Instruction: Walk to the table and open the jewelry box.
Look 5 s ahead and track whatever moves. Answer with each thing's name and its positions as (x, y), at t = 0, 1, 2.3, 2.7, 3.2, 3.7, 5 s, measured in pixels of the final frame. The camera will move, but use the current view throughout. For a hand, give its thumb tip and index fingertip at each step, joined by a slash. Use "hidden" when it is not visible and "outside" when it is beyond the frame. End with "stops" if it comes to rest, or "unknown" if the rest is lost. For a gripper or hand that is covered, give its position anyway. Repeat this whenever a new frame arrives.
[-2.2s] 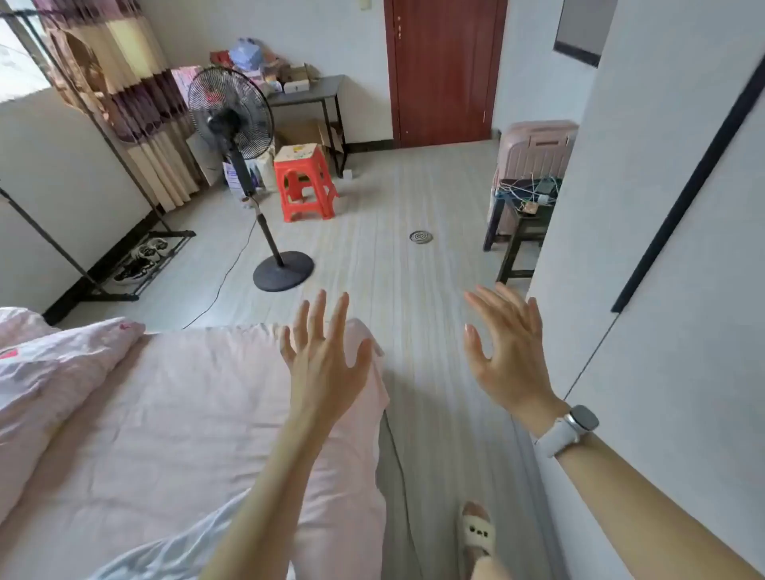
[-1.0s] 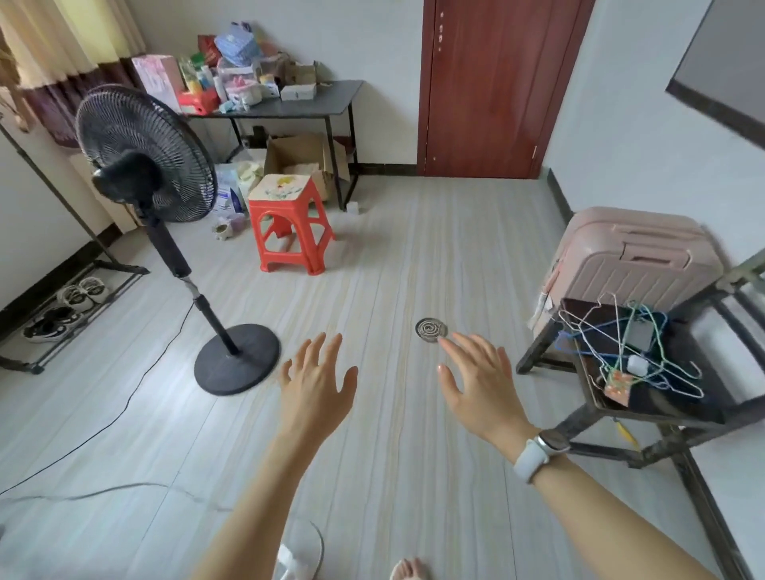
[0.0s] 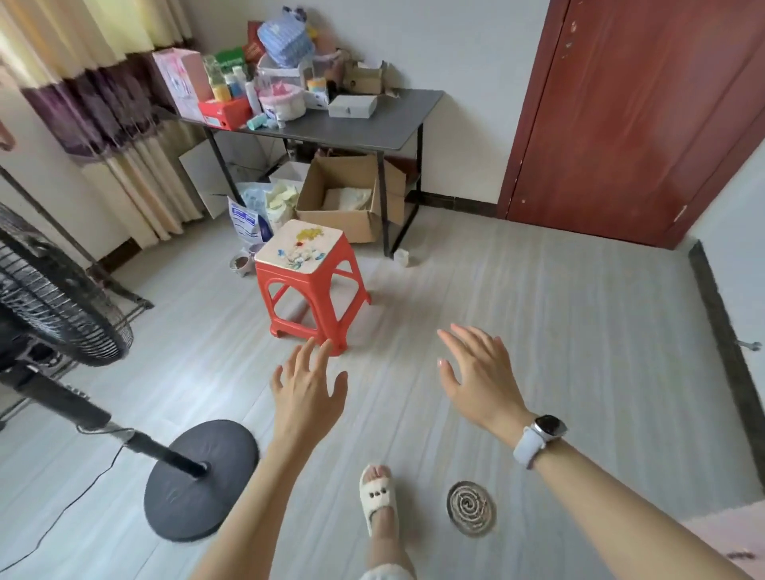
left hand: (340, 373)/(328, 342) (364, 150)/(357, 142) (339, 92)/(336, 88) (339, 97)/(334, 90) (339, 109)/(331, 100) (334, 113)/(326, 104) (329, 93)/(323, 87)
right hand: (441, 358)/(440, 336) (402, 136)/(402, 137) (363, 88)/(362, 88) (361, 96)/(366, 94) (361, 108)/(368, 104) (354, 114)/(362, 110) (357, 95)/(359, 90)

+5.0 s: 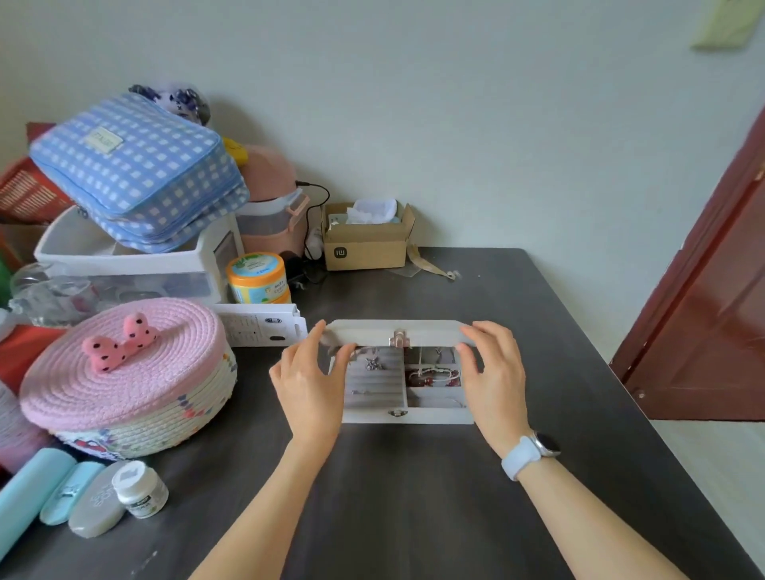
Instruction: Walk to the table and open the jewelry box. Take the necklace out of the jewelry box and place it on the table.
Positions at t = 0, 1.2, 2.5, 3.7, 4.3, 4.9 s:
gray jewelry box: (398, 371) (400, 347) (403, 331) stops
thin silver necklace with small charm: hidden hidden (414, 247) (538, 384) (514, 391) (500, 373)
left hand: (349, 345)/(320, 323) (338, 250)/(338, 229) (408, 273)/(400, 246) (535, 329)/(551, 314) (507, 418)/(519, 413) (537, 441)/(505, 414)
right hand: (463, 345)/(463, 328) (359, 253)/(368, 253) (424, 184)/(421, 192) (564, 408)/(543, 406) (529, 350)/(517, 351) (521, 351)/(505, 333)

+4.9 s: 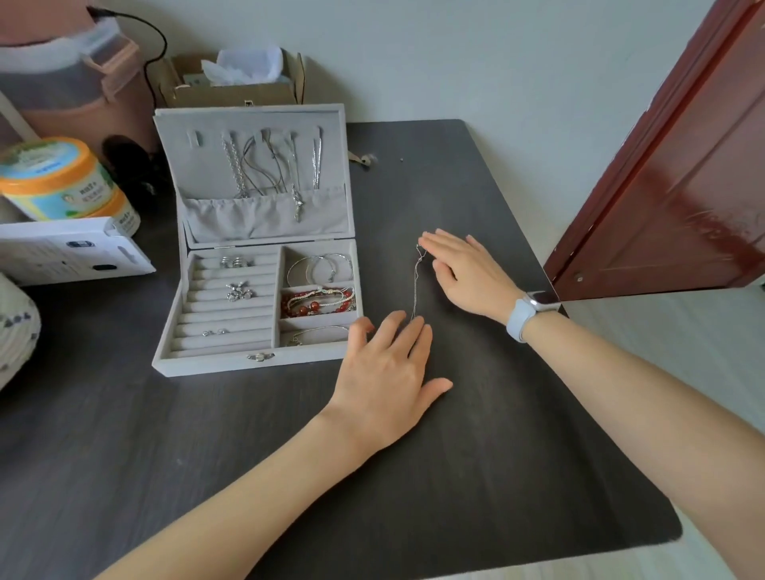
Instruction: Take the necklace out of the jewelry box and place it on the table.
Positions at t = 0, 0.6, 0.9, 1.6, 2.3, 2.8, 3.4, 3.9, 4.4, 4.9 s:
thin silver necklace with small charm: (416, 285) (406, 304) stops
silver chain necklace with heart pendant: (234, 164) (234, 164) (234, 164) (236, 145) (163, 43) (215, 42) (342, 311) (411, 341) (438, 315) (440, 323)
left hand: (440, 374)/(411, 340) (400, 361)/(399, 325) (281, 220)/(282, 196) (187, 136)/(188, 109) (158, 99)/(152, 51) (214, 140)/(232, 134) (296, 329)/(301, 311) (340, 267)/(348, 254) (393, 125)/(403, 98) (362, 253)/(367, 236)
right hand: (437, 258)/(420, 236) (408, 248)/(396, 218) (354, 174)/(341, 153) (236, 135)/(248, 137) outside outside (445, 256)/(435, 224) (470, 318)/(445, 300) (433, 320)/(399, 335) (532, 328)/(513, 336)

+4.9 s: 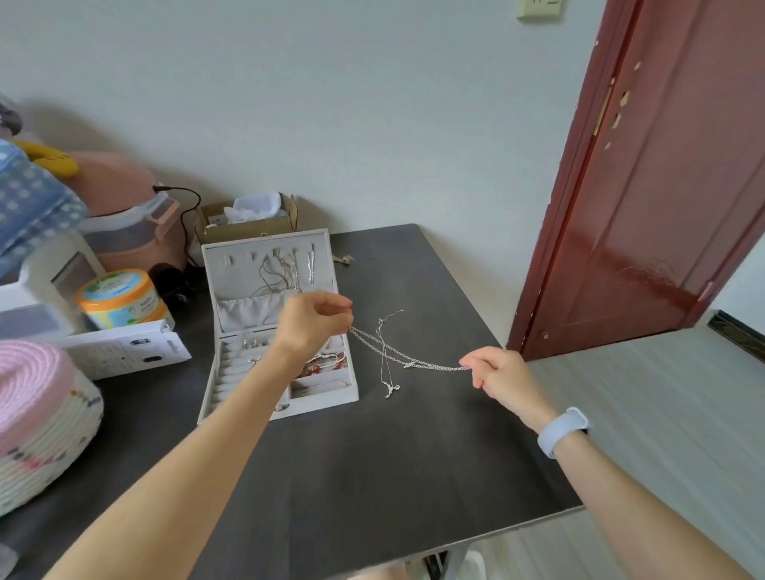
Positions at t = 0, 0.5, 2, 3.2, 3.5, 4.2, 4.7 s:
silver chain necklace with heart pendant: (404, 359) (406, 348) (430, 340) (417, 342) stops
cord necklace with round disc pendant: (274, 273) (274, 273) (274, 273) (274, 273) (274, 273) (258, 259) (218, 201)
left hand: (347, 319)/(349, 308) (399, 303)/(403, 293) (424, 399)/(425, 394) (299, 305)/(301, 288) (233, 258)/(229, 238) (228, 253)/(227, 231) (247, 238)/(241, 213)
right hand: (473, 360)/(460, 366) (433, 348)/(423, 327) (420, 290)/(410, 292) (350, 269)/(341, 263) (279, 253)/(283, 249) (257, 219)/(261, 224) (222, 167)/(219, 168)

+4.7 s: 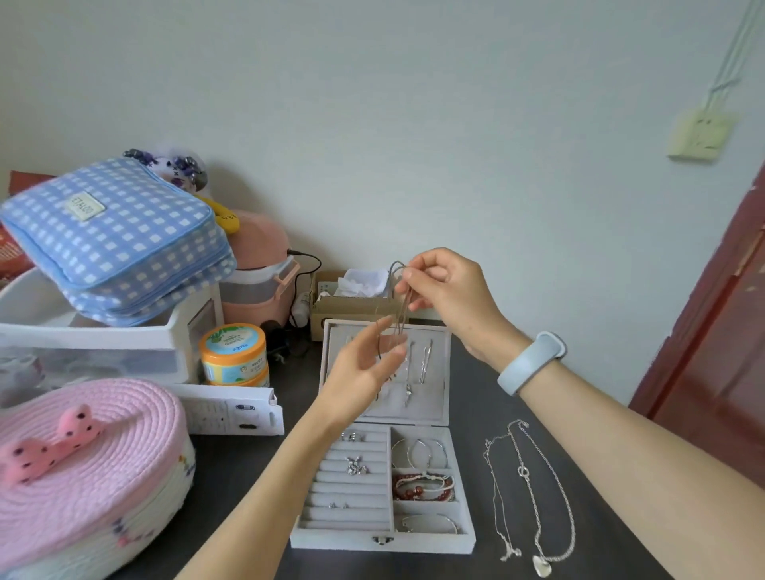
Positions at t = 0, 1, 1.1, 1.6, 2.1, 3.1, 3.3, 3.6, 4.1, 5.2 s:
cord necklace with round disc pendant: (398, 305) (629, 555) (622, 552) (598, 515) (575, 503) (562, 457) stops
silver necklace with key-shaped pendant: (409, 373) (409, 373) (409, 373) (409, 373) (409, 373) (409, 377) (408, 379) (408, 382) (426, 353) hidden
left hand: (406, 343)/(402, 313) (614, 577)/outside (611, 571)/(615, 559) outside/(594, 572) (627, 568)/(591, 521) (371, 348)/(367, 320) (364, 357)/(364, 329) (364, 352)/(365, 327) (365, 357)/(367, 330) (377, 425)/(375, 420)
right hand: (405, 270)/(406, 272) (619, 465)/(604, 462) (607, 456)/(593, 455) (589, 432)/(574, 423) (564, 458)/(547, 433) (417, 346)/(419, 346) (416, 345)/(419, 348) (416, 343)/(418, 346) (428, 304)/(428, 306) (408, 388)/(407, 392)

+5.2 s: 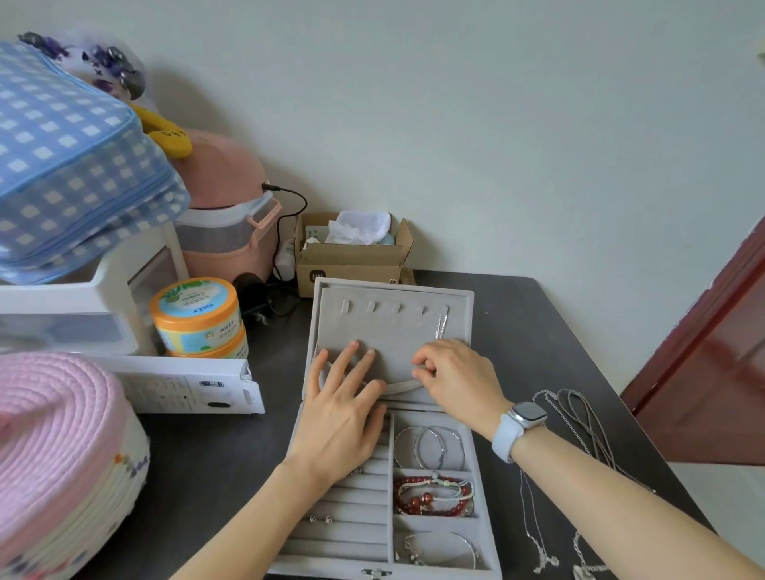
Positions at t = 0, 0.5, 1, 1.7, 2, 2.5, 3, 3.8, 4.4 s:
gray jewelry box: (390, 419) (393, 417) (392, 420) (392, 418) (393, 414) (391, 416) (393, 423) (389, 435) (389, 435)
silver necklace with key-shaped pendant: hidden hidden hidden hidden hidden hidden (436, 355) (616, 487) outside
left hand: (377, 403)/(375, 395) (366, 395)/(371, 397) (367, 389)/(371, 394) (366, 388)/(371, 393) (366, 390)/(371, 391) (364, 388)/(370, 391) (370, 386)/(372, 389) (602, 515)/(577, 434) outside
right hand: (415, 357)/(415, 361) (420, 368)/(409, 381) (430, 388)/(404, 379) (422, 387)/(401, 375) (408, 381)/(396, 376) (406, 382)/(396, 383) (434, 330)/(420, 327) (620, 410)/(616, 413) outside

